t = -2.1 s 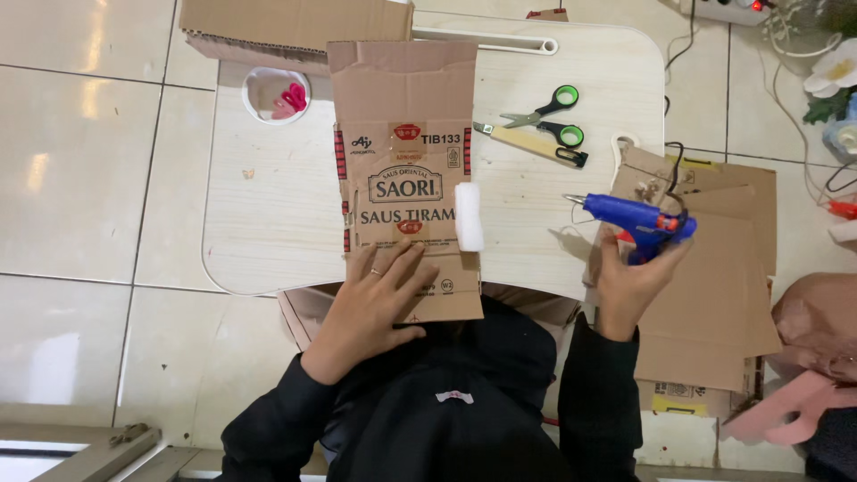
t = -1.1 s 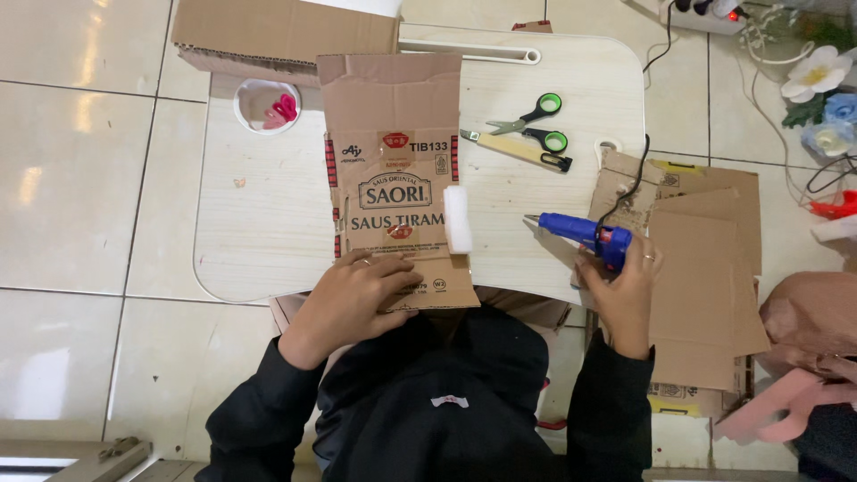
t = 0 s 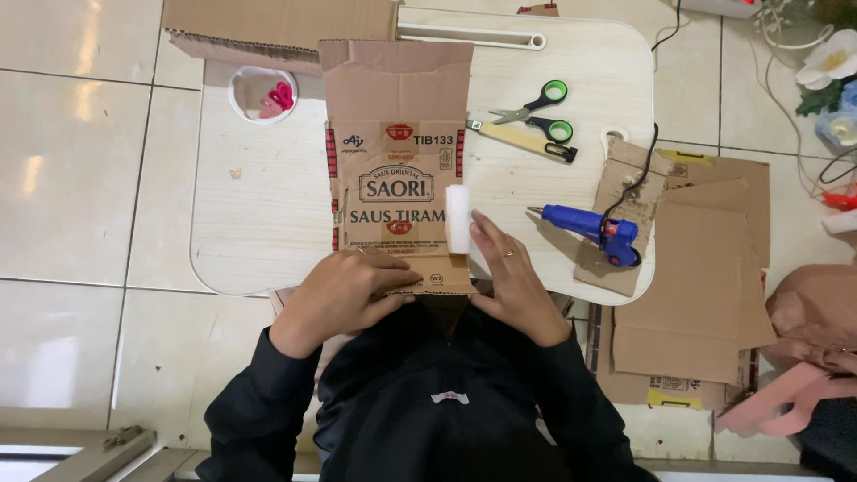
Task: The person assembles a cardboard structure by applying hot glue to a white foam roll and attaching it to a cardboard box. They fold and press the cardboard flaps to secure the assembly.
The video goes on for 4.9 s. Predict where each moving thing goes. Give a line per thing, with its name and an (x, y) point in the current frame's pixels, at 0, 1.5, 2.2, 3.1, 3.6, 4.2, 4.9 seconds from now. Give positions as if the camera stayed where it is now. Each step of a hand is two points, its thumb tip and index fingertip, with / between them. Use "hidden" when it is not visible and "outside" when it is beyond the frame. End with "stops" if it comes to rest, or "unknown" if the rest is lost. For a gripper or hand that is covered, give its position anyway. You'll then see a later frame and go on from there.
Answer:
SAORI printed cardboard sheet: (398, 178) (404, 166) stops
left hand: (408, 299)/(413, 282) (421, 280)/(456, 225) (447, 261)/(454, 224) (455, 259)/(454, 226) (452, 256)/(450, 220) (401, 205)/(410, 192) (373, 196)/(390, 186)
right hand: (474, 290)/(467, 224) (443, 267)/(458, 224) (450, 259)/(458, 219) (462, 265)/(462, 214) (452, 263)/(454, 214) (454, 258)/(444, 216) (456, 251)/(442, 220)

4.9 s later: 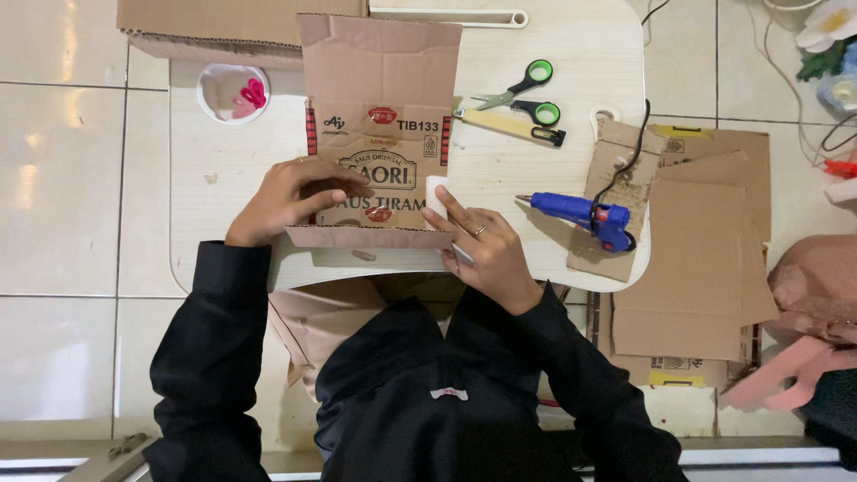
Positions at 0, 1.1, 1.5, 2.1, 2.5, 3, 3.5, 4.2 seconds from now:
left hand: (347, 194)/(367, 182) (433, 249)/(438, 227) (434, 247)/(440, 218) (443, 240)/(442, 226) stops
right hand: (441, 245)/(424, 214) (447, 243)/(431, 220) (443, 245)/(438, 226) (447, 252)/(454, 185) (462, 258)/(467, 224) (500, 259)/(501, 261) (486, 250)/(496, 221) (441, 258)/(450, 251)

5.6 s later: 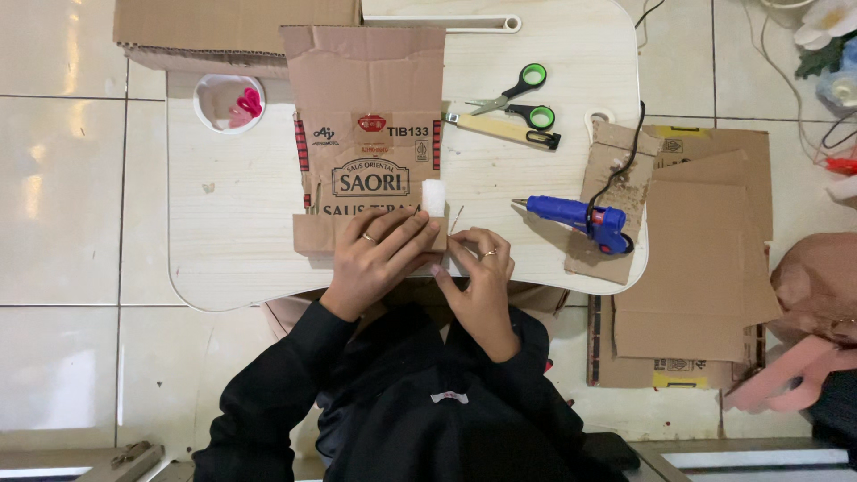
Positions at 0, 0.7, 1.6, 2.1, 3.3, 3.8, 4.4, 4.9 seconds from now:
left hand: (436, 251)/(435, 228) (439, 246)/(437, 223) (446, 253)/(423, 187) (433, 253)/(432, 194) stops
right hand: (432, 269)/(441, 244) (430, 273)/(435, 250) (433, 275)/(437, 248) (435, 275)/(440, 248) (425, 276)/(444, 220) (434, 254)/(439, 219) (439, 249)/(441, 217) (440, 250)/(454, 213)

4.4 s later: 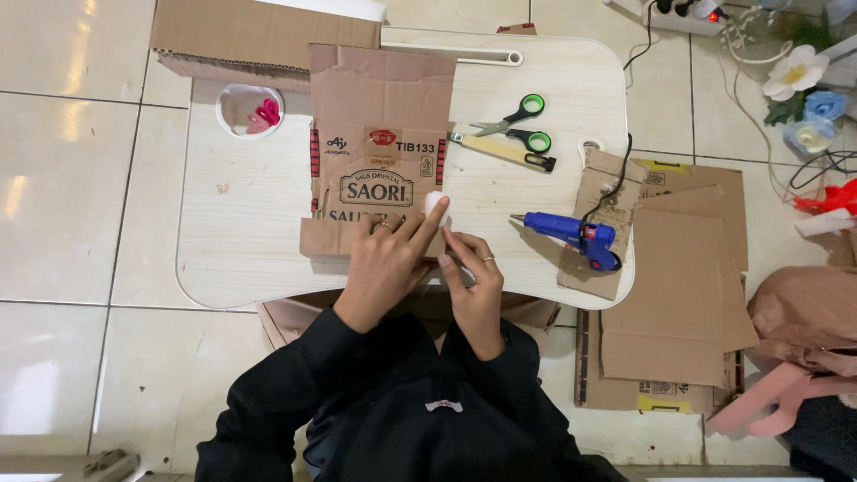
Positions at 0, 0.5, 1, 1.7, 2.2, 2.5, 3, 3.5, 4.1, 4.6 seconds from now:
white foam roll: (437, 209) (437, 209) (437, 209) (437, 209) (434, 223) (433, 224) (432, 225) (434, 224) (429, 224) (430, 231)
left hand: (430, 266)/(444, 206) (430, 264)/(438, 206) (436, 266)/(440, 204) (433, 258)/(432, 237) (431, 259)/(433, 254) (430, 263)/(436, 257) (412, 281)/(435, 279) (422, 269)/(435, 257) (423, 261)/(430, 241) (413, 268)/(428, 256)
right hand: (443, 254)/(447, 225) (444, 256)/(459, 222) (447, 257)/(455, 229) (532, 305)/(531, 290) (455, 223)/(421, 206) (456, 221)/(422, 207) (456, 223)/(419, 208) (457, 220)/(420, 206) (440, 226)/(417, 208) (432, 220)/(432, 198)

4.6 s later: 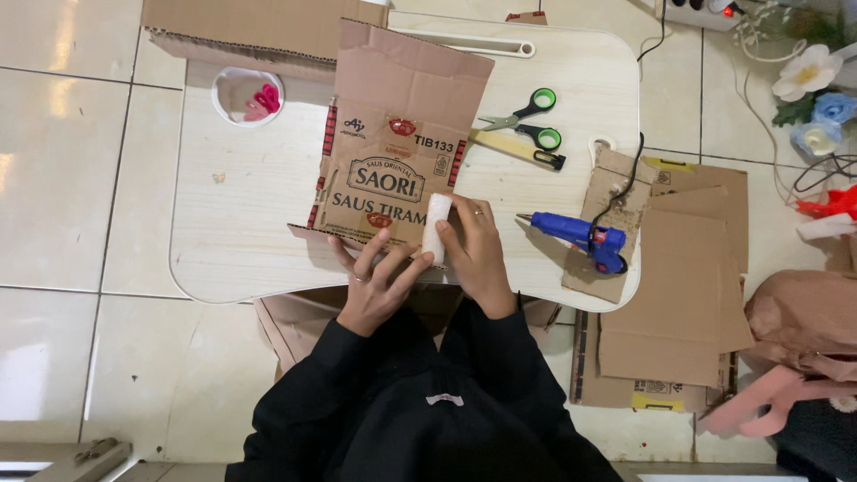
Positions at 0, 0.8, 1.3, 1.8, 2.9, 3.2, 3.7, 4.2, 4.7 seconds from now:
blue hot glue gun: (581, 233) (581, 233) (581, 233) (581, 233) (588, 226) (572, 228) (510, 242) stops
right hand: (440, 219)/(439, 195) (442, 223)/(444, 202) (429, 239)/(444, 206) (430, 238)/(447, 198) (561, 247)/(613, 237) (554, 256)/(592, 250) (520, 257)/(536, 250) stops

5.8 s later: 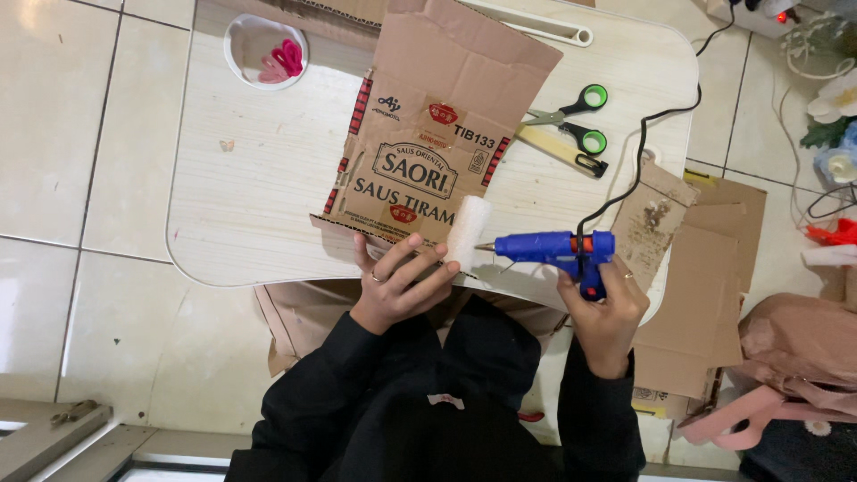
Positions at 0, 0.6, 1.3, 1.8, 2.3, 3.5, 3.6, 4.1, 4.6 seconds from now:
blue hot glue gun: (560, 250) (546, 263) (552, 242) (540, 254) (544, 241) (549, 259) (565, 255) (674, 268) (647, 252)
left hand: (453, 271)/(461, 266) (453, 272)/(462, 267) (452, 271)/(461, 265) (456, 271)/(462, 264) (457, 270)/(461, 264) (456, 272)/(461, 265) (456, 272)/(461, 265) (463, 264)/(466, 237) (468, 256)/(462, 229)
right hand: (569, 269)/(585, 261) (557, 280)/(570, 272) (554, 262)/(573, 253) (549, 266)/(563, 268) (555, 258)/(567, 258) (545, 279)/(570, 285) (548, 280)/(579, 284) (651, 273)/(697, 271) (633, 273)/(675, 267)

